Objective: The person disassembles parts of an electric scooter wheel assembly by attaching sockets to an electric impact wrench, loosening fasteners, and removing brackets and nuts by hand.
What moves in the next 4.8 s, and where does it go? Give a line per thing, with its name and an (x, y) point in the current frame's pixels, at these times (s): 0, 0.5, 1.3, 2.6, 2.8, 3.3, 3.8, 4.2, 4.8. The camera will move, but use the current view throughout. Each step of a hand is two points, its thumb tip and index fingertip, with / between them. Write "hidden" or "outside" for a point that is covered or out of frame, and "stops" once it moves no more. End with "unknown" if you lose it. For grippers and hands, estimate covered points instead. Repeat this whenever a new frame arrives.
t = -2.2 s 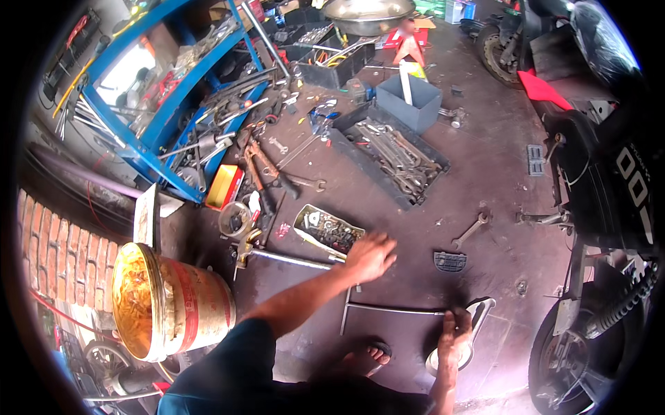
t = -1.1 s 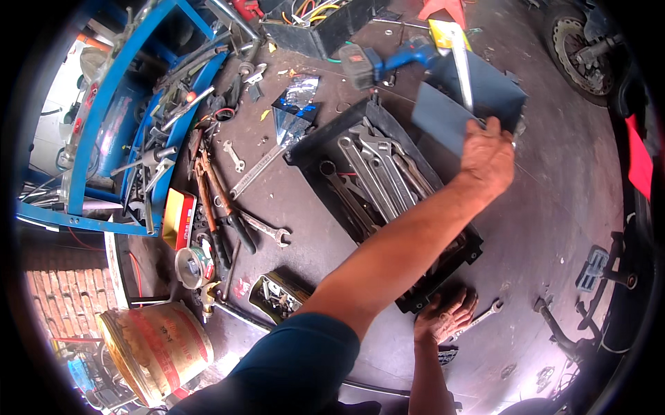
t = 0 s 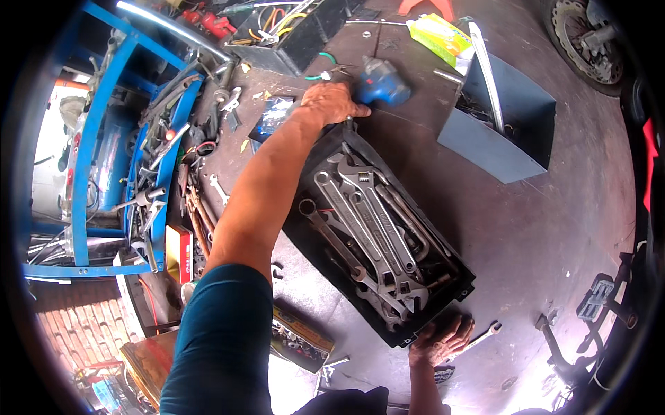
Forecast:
blue cordless impact wrench: (364, 87) (337, 82) (206, 341) outside outside outside outside hidden hidden
left hand: (366, 113)/(346, 93) (349, 99)/(322, 82) (233, 367)/(229, 337) outside outside outside outside unknown
right hand: (434, 322)/(464, 314) (437, 319)/(466, 311) (439, 304)/(466, 298) outside outside outside outside unknown

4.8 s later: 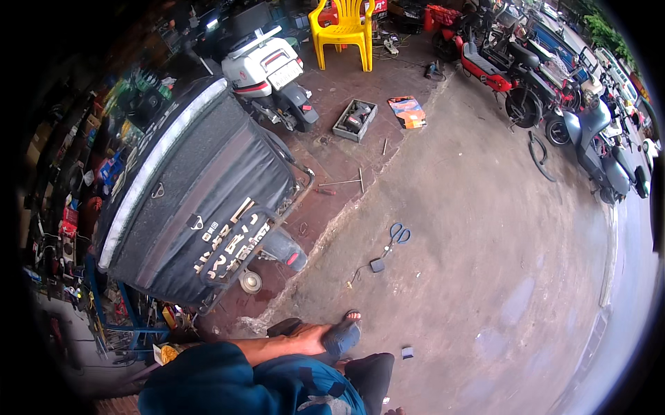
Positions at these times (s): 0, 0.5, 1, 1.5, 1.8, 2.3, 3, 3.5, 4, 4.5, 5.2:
blue cordless impact wrench: (332, 338) (389, 267) (378, 228) (359, 142) (358, 177) (373, 133) (357, 135) (348, 161) (345, 151) stops
left hand: (336, 348)/(336, 332) (400, 282)/(390, 261) (393, 237)/(374, 229) (379, 158)/(359, 157) (385, 174)/(366, 175) (387, 145)/(372, 152) (374, 145)/(362, 150) (356, 165)/(349, 174) (359, 156)/(350, 168) (357, 125)/(354, 131) (379, 182)/(374, 193)
right hand: (399, 408)/(395, 406) (482, 344)/(477, 349) (508, 186)/(508, 187) (462, 150)/(462, 154) (443, 122)/(444, 124) (391, 80)/(392, 80) (417, 100)/(416, 99) (399, 135)/(398, 133) (397, 137)/(397, 134) (413, 113)/(412, 113) (434, 109)/(439, 112)

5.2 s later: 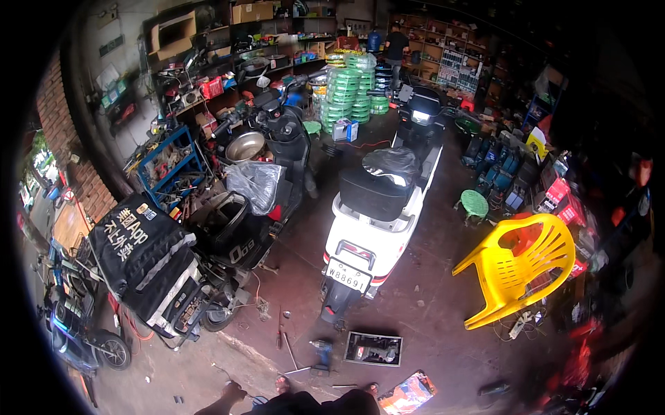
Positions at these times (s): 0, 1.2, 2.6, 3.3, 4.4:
left hand: (247, 392)/(242, 387) (254, 405)/(253, 407) outside outside outside
right hand: outside (411, 407)/(412, 408) (433, 372)/(433, 373) (391, 409)/(393, 412) outside

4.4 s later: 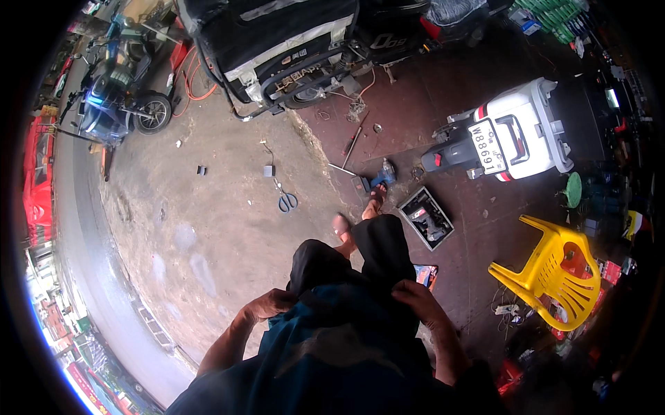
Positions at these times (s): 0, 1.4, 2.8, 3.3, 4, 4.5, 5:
blue cordless impact wrench: (381, 176) (378, 178) (364, 175) stops
dark impact wrench with red-labeled battery: (425, 221) (427, 224) (416, 142) stops
gray box of sockets: (426, 218) (426, 218) (426, 218) (426, 218) (426, 203) (420, 189) (420, 189)
large steel socket: hidden hidden hidden hidden hidden (417, 240) (422, 190)
left hand: (293, 315)/(299, 308) (380, 188)/(375, 168) (359, 186)/(359, 169) stops
right hand: (396, 294)/(394, 292) (434, 229)/(434, 224) (417, 155)/(425, 148) (404, 224)/(412, 219) (417, 217)/(421, 215) (415, 238)/(417, 242) (424, 196)/(427, 193)

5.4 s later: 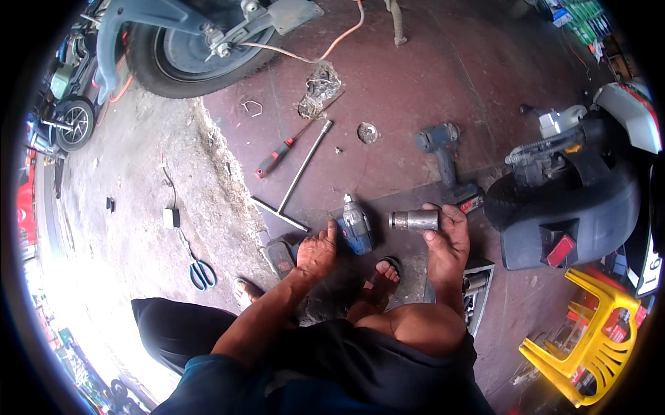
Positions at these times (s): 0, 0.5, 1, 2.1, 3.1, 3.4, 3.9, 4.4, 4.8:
blue cordless impact wrench: (341, 233) (346, 235) (347, 210) (296, 192) (237, 208) (219, 214) (262, 209) (259, 195) (252, 203)
large steel socket: (414, 220) (404, 225) (406, 158) hidden (224, 151) (222, 144) (230, 145) (237, 147) (236, 146)
left hand: (329, 252)/(328, 221) (338, 245)/(330, 220) (346, 225)/(334, 201) (309, 208)/(292, 177) (273, 224)/(251, 191) (262, 232)/(243, 197) (274, 229)/(259, 200) (267, 207)/(244, 185) (263, 212)/(240, 190)
right hand: (428, 235)/(445, 206) (417, 203)/(400, 201) (403, 125)/(405, 136) (272, 76)/(275, 99) (209, 123)/(217, 128) (213, 119)/(214, 128) (254, 128)/(263, 144) (219, 125)/(227, 141) (215, 128)/(224, 139)

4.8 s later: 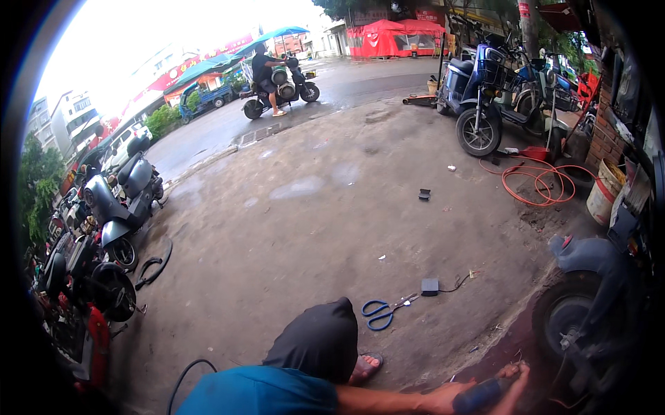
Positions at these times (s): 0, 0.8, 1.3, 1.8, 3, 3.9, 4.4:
blue cordless impact wrench: (476, 397) (463, 398) (461, 394) (461, 391) (473, 403) (476, 397) (484, 392)
large steel socket: (511, 378) (523, 365) (522, 361) (516, 356) (518, 373) stops
left hand: (472, 408)/(483, 386) (454, 410)/(469, 391) (448, 407)/(465, 390) (452, 400)/(461, 381) (462, 413)/(472, 391) (464, 407)/(479, 388) (464, 411)/(472, 394)
right hand: (524, 361)/(517, 369) (513, 360)/(509, 365) (513, 357)/(508, 362) (506, 353)/(504, 356) (515, 364)/(509, 377) stops

